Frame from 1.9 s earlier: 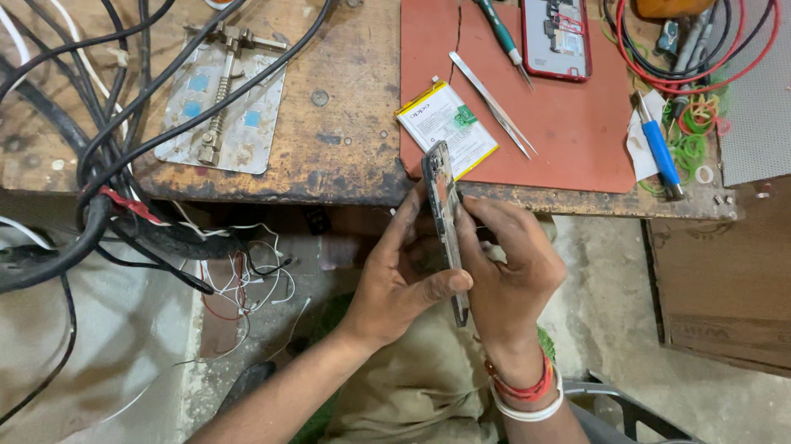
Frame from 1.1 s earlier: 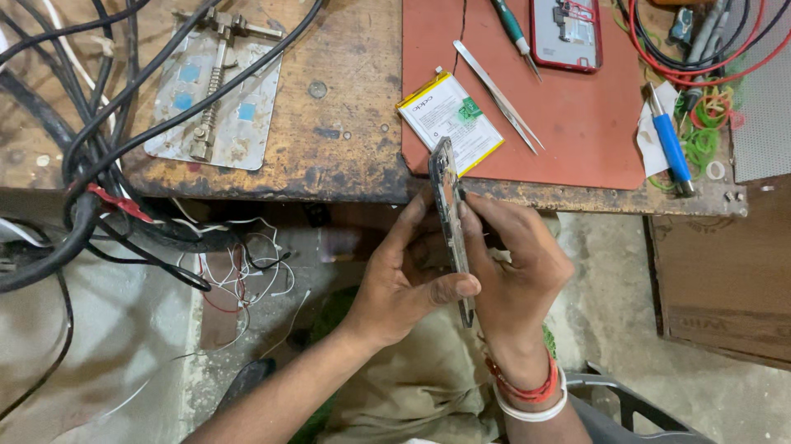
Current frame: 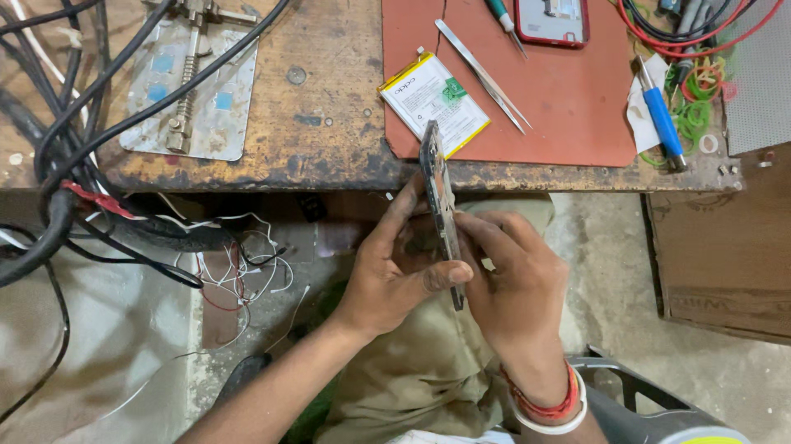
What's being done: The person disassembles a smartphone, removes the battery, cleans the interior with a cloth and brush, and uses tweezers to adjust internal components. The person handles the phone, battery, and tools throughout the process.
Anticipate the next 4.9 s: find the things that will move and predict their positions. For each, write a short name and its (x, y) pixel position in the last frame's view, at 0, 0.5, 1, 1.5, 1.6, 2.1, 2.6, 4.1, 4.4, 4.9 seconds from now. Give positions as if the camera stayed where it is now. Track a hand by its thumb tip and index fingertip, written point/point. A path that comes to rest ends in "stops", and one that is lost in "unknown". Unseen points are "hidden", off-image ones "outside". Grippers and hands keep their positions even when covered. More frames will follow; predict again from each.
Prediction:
opened smartphone chassis: (441, 212) (442, 213) (438, 216) (439, 229) (443, 233) (459, 243) (439, 239) (425, 235) (447, 246) (429, 238)
left hand: (460, 276)/(426, 175) (464, 277)/(429, 179) (458, 282)/(423, 179) (440, 281)/(435, 187) (435, 286)/(446, 193) (404, 262)/(455, 219) (383, 265)/(435, 261) (362, 255)/(456, 228) (394, 268)/(459, 223) (386, 275)/(432, 208)
right hand: (463, 247)/(460, 213) (476, 262)/(470, 242) (473, 250)/(475, 232) (565, 252)/(573, 244) (593, 262)/(631, 244) (488, 288)/(500, 263) (432, 291)/(445, 271) (423, 347)/(419, 324) (441, 349)/(435, 330) (456, 313)/(455, 292)

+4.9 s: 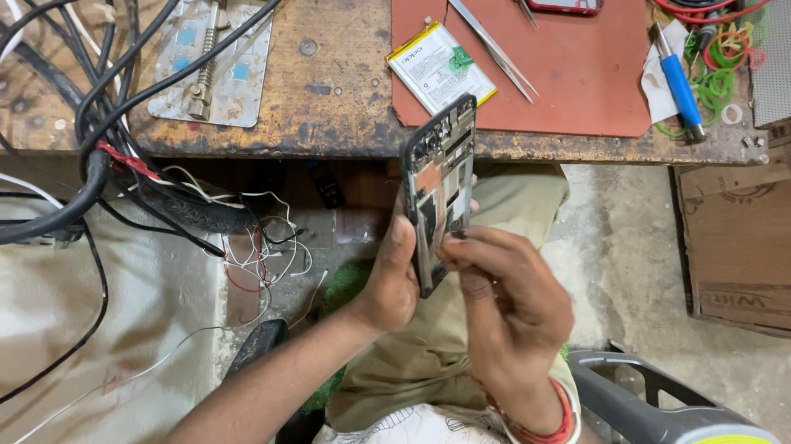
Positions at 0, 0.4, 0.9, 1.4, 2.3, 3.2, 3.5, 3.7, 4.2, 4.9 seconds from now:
opened smartphone chassis: (440, 194) (426, 193) (389, 161) (399, 168) (432, 187) (414, 234) (433, 222) (440, 176) (392, 18) (412, 38)
left hand: (395, 222)/(445, 170) (379, 211)/(447, 168) (318, 165)/(428, 140) (329, 170)/(438, 147) (388, 192)/(457, 155) (378, 208)/(467, 165) (382, 176)/(473, 180) (377, 128)/(477, 119) outside outside
right hand: (463, 266)/(462, 244) (426, 303)/(432, 276) (611, 276)/(622, 267) (663, 274)/(676, 267) (687, 294)/(689, 274) (626, 241)/(633, 232) (721, 110)/(777, 65) (693, 131)/outside (449, 236)/(456, 225) (444, 243)/(450, 232)

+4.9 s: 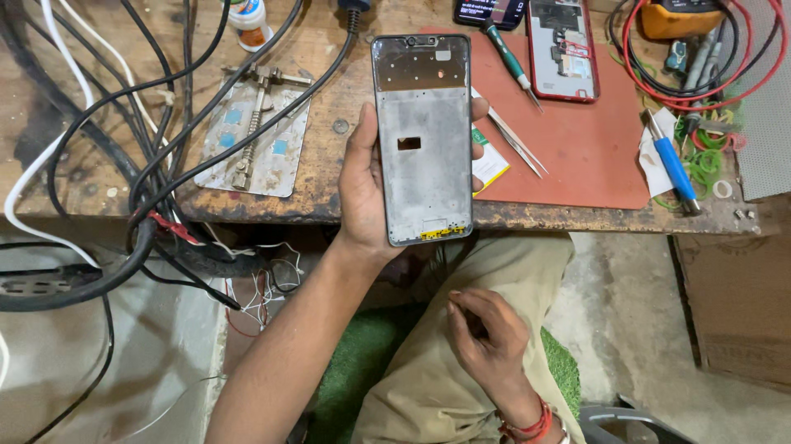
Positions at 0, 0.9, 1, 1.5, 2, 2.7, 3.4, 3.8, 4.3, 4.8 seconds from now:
opened smartphone chassis: (424, 139) (433, 152) (435, 154) (435, 155) (433, 155) (431, 155) (430, 157) (438, 173) (377, 218) (391, 275)
left hand: (361, 105)/(452, 95) (374, 120)/(464, 111) (376, 119)/(465, 112) (378, 122)/(466, 110) (376, 123)/(464, 110) (375, 125)/(458, 114) (375, 126)/(460, 115) (381, 130)/(465, 123) (313, 176)/(408, 161) (336, 236)/(418, 218)

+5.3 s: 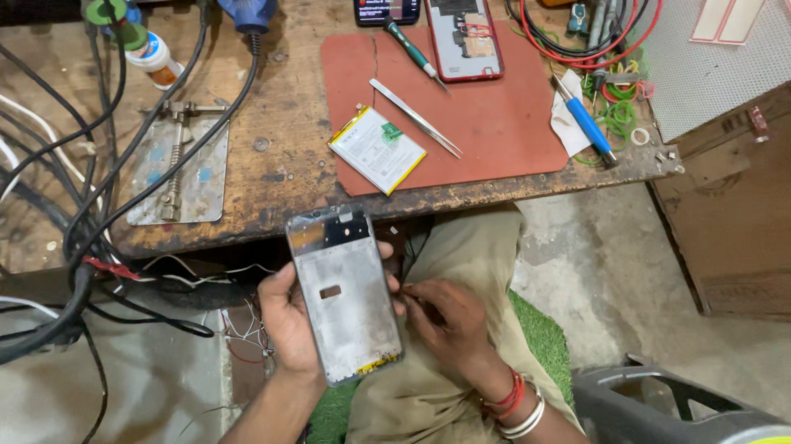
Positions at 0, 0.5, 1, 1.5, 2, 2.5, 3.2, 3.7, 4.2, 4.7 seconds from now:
opened smartphone chassis: (345, 294) (368, 332) (371, 321) (355, 320) (301, 282) (324, 171) (410, 168) (412, 165) (407, 164) (337, 90)
white and yellow phone battery: (377, 150) (377, 150) (377, 150) (377, 150) (377, 150) (383, 96) (458, 108) (473, 117) (474, 124) (525, 137)
left hand: (285, 263)/(364, 235) (352, 321)/(329, 269) (292, 307)/(337, 280) (279, 306)/(382, 285) (251, 312)/(259, 225) (312, 196)/(240, 129) (392, 220)/(343, 134) (390, 216)/(349, 115) (381, 218)/(342, 124) (301, 144)/(233, 101)
right hand: (409, 300)/(411, 289) (423, 319)/(413, 305) (424, 353)/(408, 351) (403, 368)/(389, 352) (429, 256)/(438, 233) (427, 172)/(411, 128) (500, 134)/(507, 130) (519, 138)/(524, 124) (493, 182)/(508, 123) (520, 172)/(557, 121)

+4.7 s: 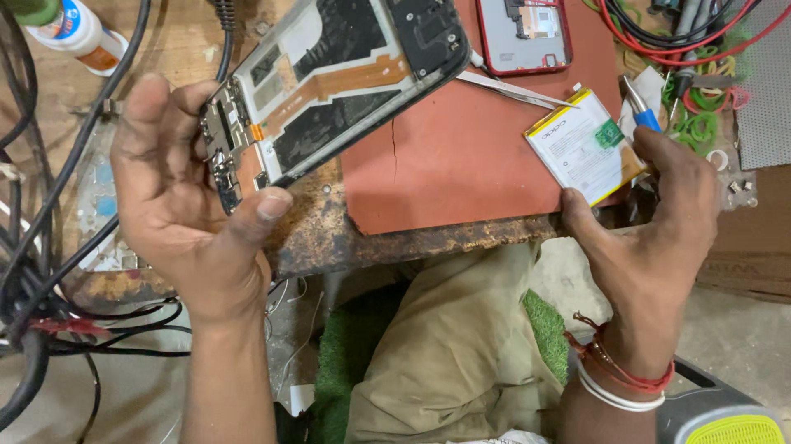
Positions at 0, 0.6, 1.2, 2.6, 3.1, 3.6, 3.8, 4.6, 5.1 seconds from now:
opened smartphone chassis: (331, 89) (338, 94) (340, 98) (260, 89) (400, 144) (440, 176) (440, 176) (441, 168) (441, 168)
white and yellow phone battery: (585, 148) (607, 141) (601, 134) (432, 243) (441, 338) (618, 149) (607, 148) stops
left hand: (281, 192)/(163, 105) (298, 192)/(180, 105) (301, 195)/(185, 113) (245, 189)/(135, 123) (369, 225)/(269, 121) (414, 243)/(347, 114) (413, 238)/(335, 105) (337, 175)/(288, 121) (354, 176)/(329, 151)
right hand: (569, 195)/(639, 142) (710, 162)/(723, 156) (584, 178)/(650, 135) (464, 284)/(474, 257) (467, 346)/(464, 310) (618, 154)/(662, 135) (607, 155)/(655, 141) (644, 176)/(641, 183) (664, 178)/(670, 167)

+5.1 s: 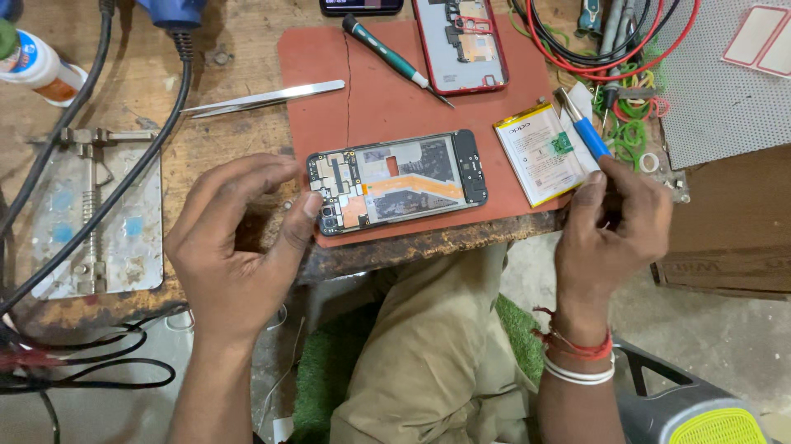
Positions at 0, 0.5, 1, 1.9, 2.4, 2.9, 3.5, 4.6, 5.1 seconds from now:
white cloth: (581, 111) (569, 134) (520, 221) (299, 272) (218, 144) (172, 159) stops
blue and white toothbrush: (592, 15) (592, 15) (592, 15) (592, 15) (592, 15) (592, 15) outside (611, 195) (442, 255)
left hand: (314, 196)/(289, 173) (316, 209)/(276, 155) (280, 206)/(251, 151) (326, 229)/(300, 171) (252, 199)/(233, 144) (285, 194)/(260, 164) (271, 198)/(256, 158) (372, 247)/(302, 137) (366, 251)/(299, 136)
right hand: (596, 180)/(600, 170) (607, 155)/(613, 148) (554, 178)/(561, 182) (352, 247)/(352, 223) (498, 195)/(508, 184) (620, 33)/(624, 17) (578, 7)/outside (676, 220)/(665, 239) (453, 275)/(469, 263)

